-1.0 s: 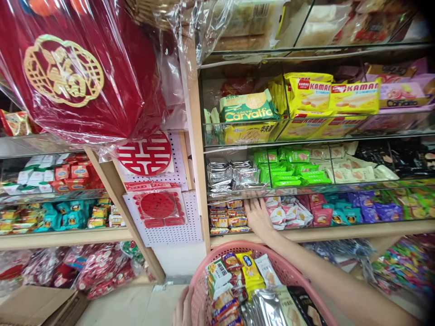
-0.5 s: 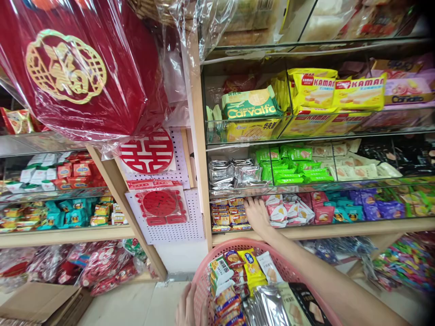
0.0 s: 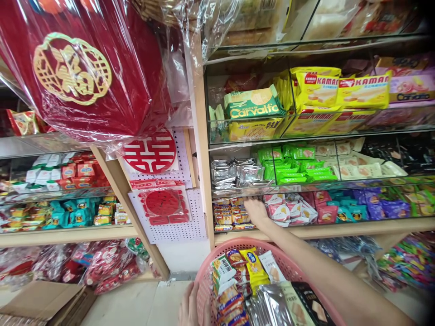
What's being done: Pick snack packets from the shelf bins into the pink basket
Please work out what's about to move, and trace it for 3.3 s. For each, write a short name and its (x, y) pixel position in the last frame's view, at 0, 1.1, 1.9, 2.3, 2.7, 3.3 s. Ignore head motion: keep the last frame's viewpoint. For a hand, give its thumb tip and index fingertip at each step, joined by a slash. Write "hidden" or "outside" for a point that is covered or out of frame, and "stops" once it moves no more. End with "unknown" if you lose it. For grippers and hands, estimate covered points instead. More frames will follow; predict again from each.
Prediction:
small orange striped snack packets: hidden (278, 268) outside outside outside (228, 293)
right hand: (246, 206)/(243, 200) (287, 267)/(274, 247) unknown

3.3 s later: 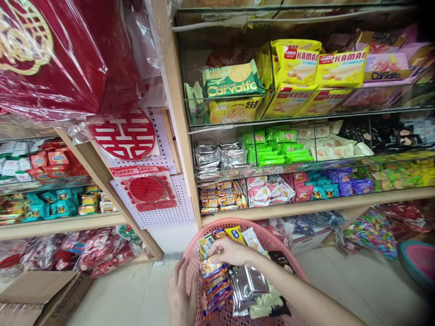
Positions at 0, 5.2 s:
right hand: (211, 262)/(208, 259) (291, 174)/(291, 179)

